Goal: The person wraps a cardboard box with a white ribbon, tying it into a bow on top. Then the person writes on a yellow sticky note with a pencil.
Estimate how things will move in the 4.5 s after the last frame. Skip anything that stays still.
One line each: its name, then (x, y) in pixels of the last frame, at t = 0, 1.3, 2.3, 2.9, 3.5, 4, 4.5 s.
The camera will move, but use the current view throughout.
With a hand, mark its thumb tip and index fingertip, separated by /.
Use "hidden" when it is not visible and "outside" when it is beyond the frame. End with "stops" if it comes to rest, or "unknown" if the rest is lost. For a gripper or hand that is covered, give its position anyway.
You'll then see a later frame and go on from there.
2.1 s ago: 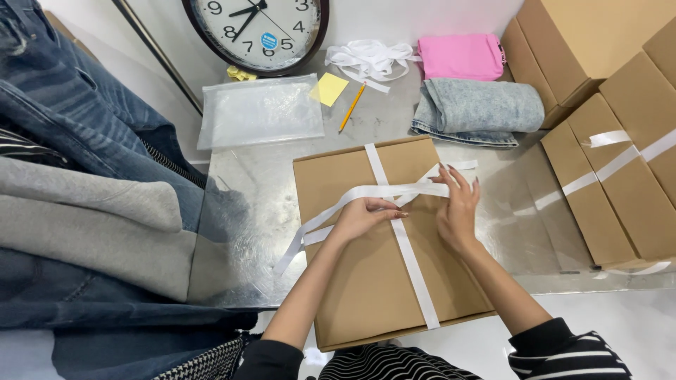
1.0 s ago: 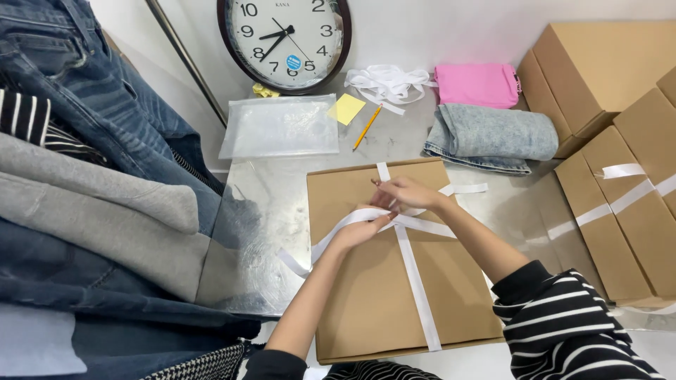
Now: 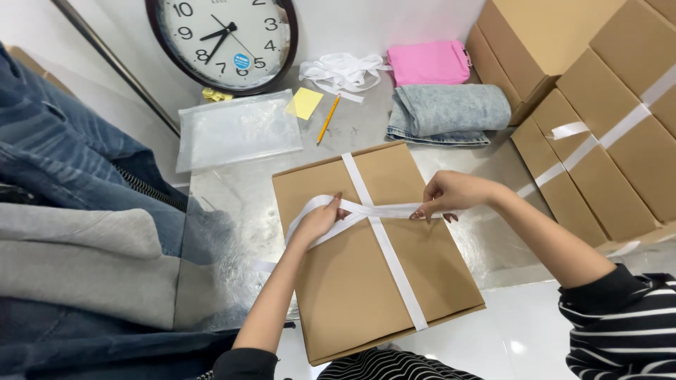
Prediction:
flat brown cardboard box: (376, 247) (397, 235) (378, 222) stops
white ribbon length: (371, 211) (393, 212) (376, 200) stops
left hand: (340, 196)/(349, 218) (332, 201)/(330, 200) (332, 177)/(342, 177) (381, 196)/(363, 192) (380, 199)/(359, 193) stops
right hand: (418, 218)/(430, 221) (459, 211)/(468, 232) (429, 172)/(429, 189) (427, 170)/(431, 189) (404, 226)/(400, 220) (394, 224)/(398, 211) (387, 229)/(387, 197)

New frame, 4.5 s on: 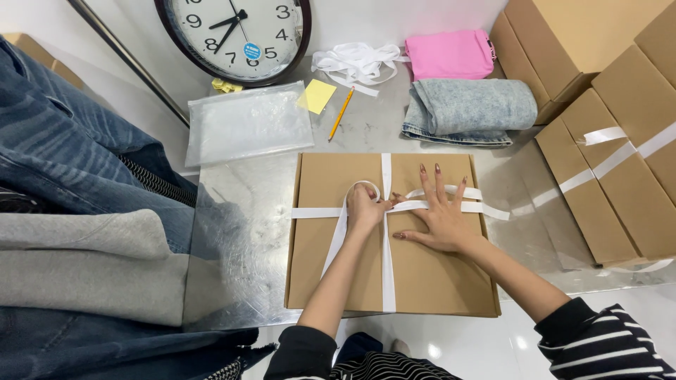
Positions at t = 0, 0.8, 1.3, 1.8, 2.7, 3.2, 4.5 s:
left hand: (393, 207)/(372, 197) (400, 211)/(373, 193) (397, 209)/(370, 192) (397, 211)/(370, 194) (346, 204)/(360, 211) (334, 217)/(345, 214) (358, 233)/(349, 226)
right hand: (397, 236)/(399, 202) (411, 217)/(415, 213) (504, 258)/(506, 264) (437, 246)/(440, 220) (396, 195)/(392, 206) (377, 183)/(373, 194) (378, 192)/(370, 185)

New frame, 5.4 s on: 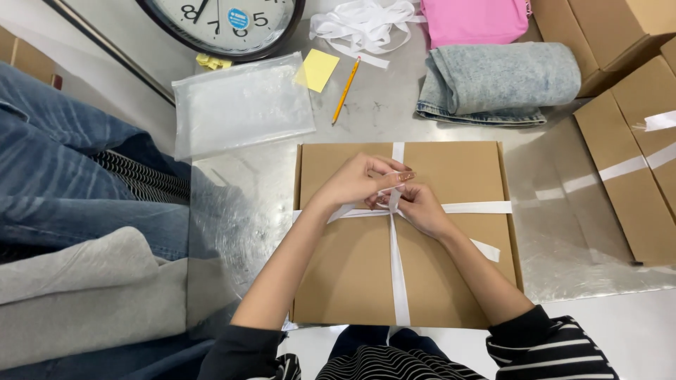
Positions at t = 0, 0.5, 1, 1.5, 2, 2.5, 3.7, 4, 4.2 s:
left hand: (403, 183)/(402, 188) (382, 171)/(381, 189) (377, 221)/(369, 222) (344, 279)/(340, 284) (298, 255)/(284, 257) (373, 205)/(374, 204) (369, 188)/(360, 185) (382, 184)/(387, 187) (375, 183)/(379, 191)
right hand: (379, 198)/(376, 192) (383, 197)/(382, 192) (394, 179)/(390, 175) (389, 176)/(389, 174) (385, 174)/(388, 172) (392, 181)/(389, 173) (392, 193)/(383, 182) (399, 195)/(388, 185) (398, 192)/(399, 182)

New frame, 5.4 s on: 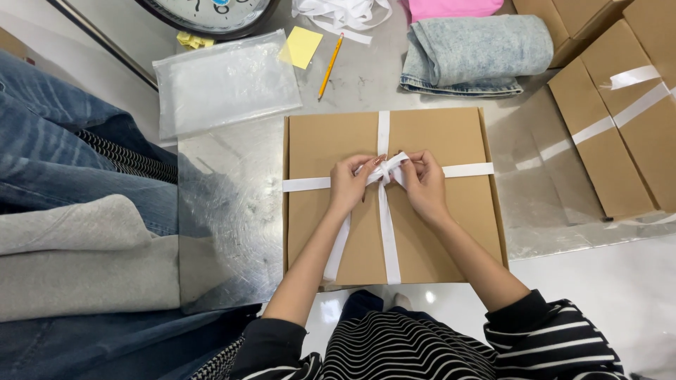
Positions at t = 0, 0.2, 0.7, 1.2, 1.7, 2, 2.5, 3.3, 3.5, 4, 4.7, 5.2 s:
left hand: (380, 160)/(380, 162) (373, 162)/(370, 172) (361, 162)/(360, 166) (359, 159)/(358, 170) (352, 164)/(354, 168) (348, 165)/(349, 170) (362, 166)/(355, 163) (355, 160)/(361, 163) (355, 161)/(359, 154) (340, 165)/(350, 159) (347, 170)/(350, 154) (345, 170)/(349, 157)
right hand: (403, 161)/(400, 157) (401, 161)/(401, 157) (395, 168)/(393, 164) (410, 170)/(405, 161) (399, 173)/(397, 174) (409, 168)/(408, 169) (402, 168)/(402, 166) (393, 170)/(396, 162) (406, 166)/(408, 164) (412, 162)/(413, 160) (416, 160)/(416, 164) (429, 163)/(427, 165)

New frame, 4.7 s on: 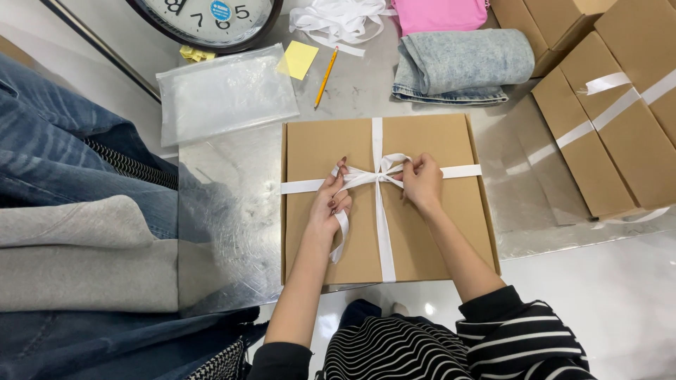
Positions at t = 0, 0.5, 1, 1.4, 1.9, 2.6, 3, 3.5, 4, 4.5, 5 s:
flat brown cardboard box: (386, 198) (386, 198) (386, 198) (386, 198) (386, 198) (386, 198) (386, 198) (386, 198) (387, 199) (407, 198) (434, 176)
white ribbon length: (378, 176) (379, 176) (376, 176) (375, 174) (375, 178) (377, 186) (383, 184) (383, 184) (382, 183) (401, 180) (434, 158)
left hand: (342, 174)/(345, 160) (340, 175)/(343, 162) (348, 172)/(351, 156) (346, 171)/(350, 157) (343, 172)/(346, 160) (337, 196)/(334, 187) (324, 223)/(330, 216) (316, 265)/(320, 264) (288, 230)/(278, 216) (311, 231)/(305, 217) (352, 214)/(342, 204)
right hand: (407, 163)/(407, 167) (419, 166)/(418, 168) (415, 160)/(413, 160) (409, 160)/(408, 168) (417, 153)/(406, 155) (425, 181)/(427, 184) (448, 205)/(443, 211) (471, 214)/(462, 220) (483, 235)/(488, 225) (511, 225)/(515, 225) (548, 186)/(544, 187)

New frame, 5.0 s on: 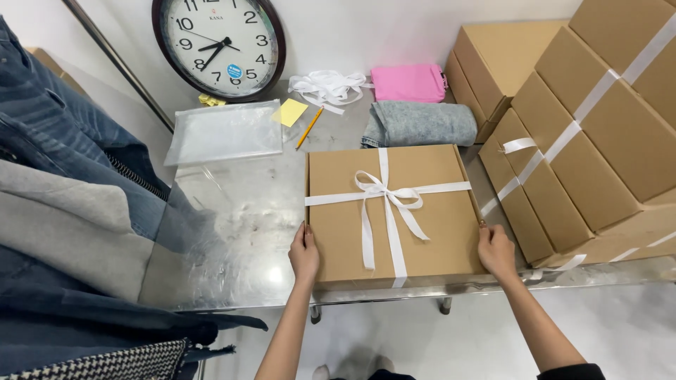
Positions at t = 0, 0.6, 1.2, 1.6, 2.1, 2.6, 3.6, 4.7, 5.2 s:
yellow sticky note pad: (289, 112) (289, 112) (289, 112) (289, 112) (289, 112) (289, 112) (304, 116) (264, 146) (256, 162)
yellow pencil: (309, 128) (309, 128) (309, 128) (309, 128) (309, 128) (309, 128) (309, 128) (315, 133) (307, 106)
left hand: (307, 231)/(303, 223) (312, 229)/(305, 222) (312, 224)/(307, 221) (301, 194)/(305, 187) (288, 153)/(292, 159) (285, 137)/(282, 137) (290, 139)/(284, 140) (248, 144)/(240, 139) (236, 158)/(232, 149)
right hand: (483, 225)/(485, 229) (476, 209)/(475, 207) (476, 207)/(480, 199) (473, 171)/(468, 163) (393, 139)/(390, 139) (321, 121)/(322, 121) (309, 112)/(316, 113) (309, 137)/(320, 140) (306, 101)/(303, 120)

